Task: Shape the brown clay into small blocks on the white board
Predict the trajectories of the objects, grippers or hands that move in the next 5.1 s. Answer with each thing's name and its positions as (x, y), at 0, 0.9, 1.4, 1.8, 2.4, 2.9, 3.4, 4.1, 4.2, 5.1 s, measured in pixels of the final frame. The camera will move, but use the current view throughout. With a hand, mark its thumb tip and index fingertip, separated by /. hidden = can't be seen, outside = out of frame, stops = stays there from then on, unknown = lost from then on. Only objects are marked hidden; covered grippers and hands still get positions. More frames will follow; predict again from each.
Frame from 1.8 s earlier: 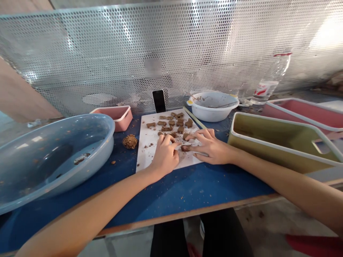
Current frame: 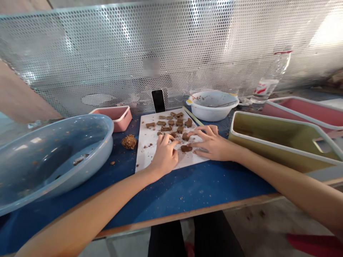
left hand: (172, 148)/(181, 145) (171, 148)/(181, 143) (171, 149)/(180, 145) (174, 149)/(183, 145) (176, 149)/(183, 152) (176, 148)/(183, 152) (172, 147)/(182, 145) (172, 147)/(180, 142) (172, 148)/(180, 142) (192, 155)/(191, 146)

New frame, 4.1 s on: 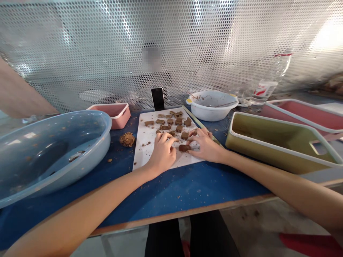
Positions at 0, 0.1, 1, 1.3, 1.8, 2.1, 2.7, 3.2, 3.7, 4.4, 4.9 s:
small brown clay block: (184, 148) (185, 148) (188, 148) (187, 147) (188, 145) (188, 146) (192, 135) (193, 133) (194, 132) (192, 145) (196, 141)
left hand: (170, 147)/(179, 142) (170, 147)/(178, 141) (190, 155)/(189, 146) (190, 153)/(187, 145) (150, 135)/(147, 134) (135, 138)/(132, 135) (164, 145)/(163, 141) (180, 165)/(179, 156) (180, 161)/(178, 168) (167, 167)/(165, 175) (191, 155)/(190, 151)
right hand: (187, 150)/(187, 146) (188, 150)/(187, 146) (194, 145)/(192, 148) (192, 146)/(190, 146) (190, 144)/(190, 143) (189, 144)/(189, 143) (194, 134)/(196, 135) (195, 133)/(198, 133) (195, 133)/(198, 133) (192, 144)/(194, 144) (196, 137)/(199, 139)

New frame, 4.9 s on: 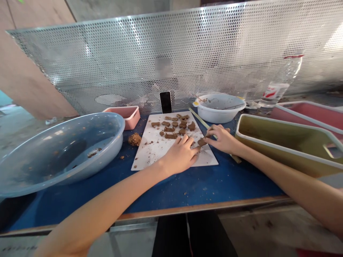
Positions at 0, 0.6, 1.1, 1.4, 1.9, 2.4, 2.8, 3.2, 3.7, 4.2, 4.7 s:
small brown clay block: (203, 142) (195, 150) stops
left hand: (198, 155)/(197, 151) (188, 147)/(188, 147) (197, 153)/(196, 151) (195, 152)/(192, 152) (181, 147)/(182, 151) (194, 154)/(193, 151) (179, 151)/(179, 155) (178, 142)/(178, 146) (169, 145)/(176, 145) (197, 153)/(196, 150) (197, 151)/(196, 152)
right hand: (202, 138)/(206, 140) (197, 149)/(199, 144) (197, 150)/(196, 150) stops

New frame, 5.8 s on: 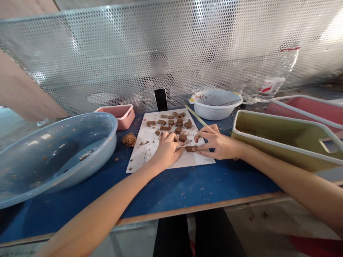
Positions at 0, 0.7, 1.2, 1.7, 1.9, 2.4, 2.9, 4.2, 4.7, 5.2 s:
left hand: (184, 148)/(185, 145) (183, 147)/(186, 146) (183, 147)/(186, 146) (183, 147)/(186, 146) (184, 146)/(186, 146) (185, 148)/(185, 146) (192, 151)/(190, 149) (187, 147)/(189, 148) (177, 143)/(185, 139) (176, 144)/(185, 140)
right hand: (198, 151)/(194, 153) (198, 153)/(191, 154) (199, 154)/(193, 154) (200, 159)/(191, 155) (200, 160)/(192, 156) (199, 151)/(194, 147) (193, 148)/(193, 147) (197, 148)/(196, 145) (196, 150)/(190, 149) (194, 154)/(194, 155)

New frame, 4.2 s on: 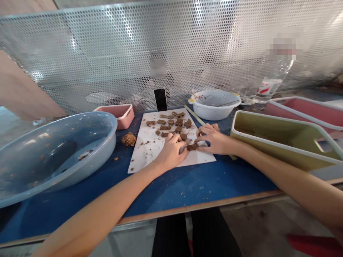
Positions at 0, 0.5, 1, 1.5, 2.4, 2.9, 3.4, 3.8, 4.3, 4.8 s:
left hand: (186, 147)/(188, 148) (177, 143)/(184, 139) (176, 143)/(184, 140) (177, 143)/(184, 140) (179, 145)/(184, 143) (181, 155)/(182, 157) (186, 159)/(184, 163) (186, 158)/(184, 166) (186, 156)/(185, 160) (191, 151)/(189, 149)
right hand: (196, 148)/(196, 145) (195, 149)/(190, 148) (194, 154)/(193, 155) (198, 152)/(200, 157) (195, 137)/(199, 139) (201, 147)/(199, 148) (201, 153)/(203, 154) (200, 155)/(201, 155) (198, 156)/(203, 157) (194, 149)/(192, 146)

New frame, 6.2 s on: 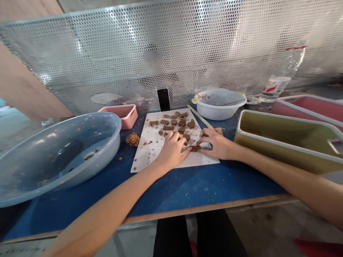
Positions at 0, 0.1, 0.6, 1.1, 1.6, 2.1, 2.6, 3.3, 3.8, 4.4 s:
left hand: (190, 147)/(187, 145) (191, 149)/(189, 143) (190, 144)/(185, 147) (195, 151)/(191, 148) (194, 151)/(191, 148) (194, 151)/(190, 150) (189, 144)/(188, 144) (186, 141)/(188, 141) (183, 141)/(187, 140) (182, 141)/(187, 141)
right hand: (198, 149)/(197, 146) (198, 149)/(197, 146) (198, 149)/(197, 146) (199, 149)/(198, 146) (198, 148)/(199, 146) (198, 149)/(199, 147) (198, 152)/(192, 146) (199, 149)/(195, 148) (198, 153)/(192, 151) (200, 158)/(188, 149)

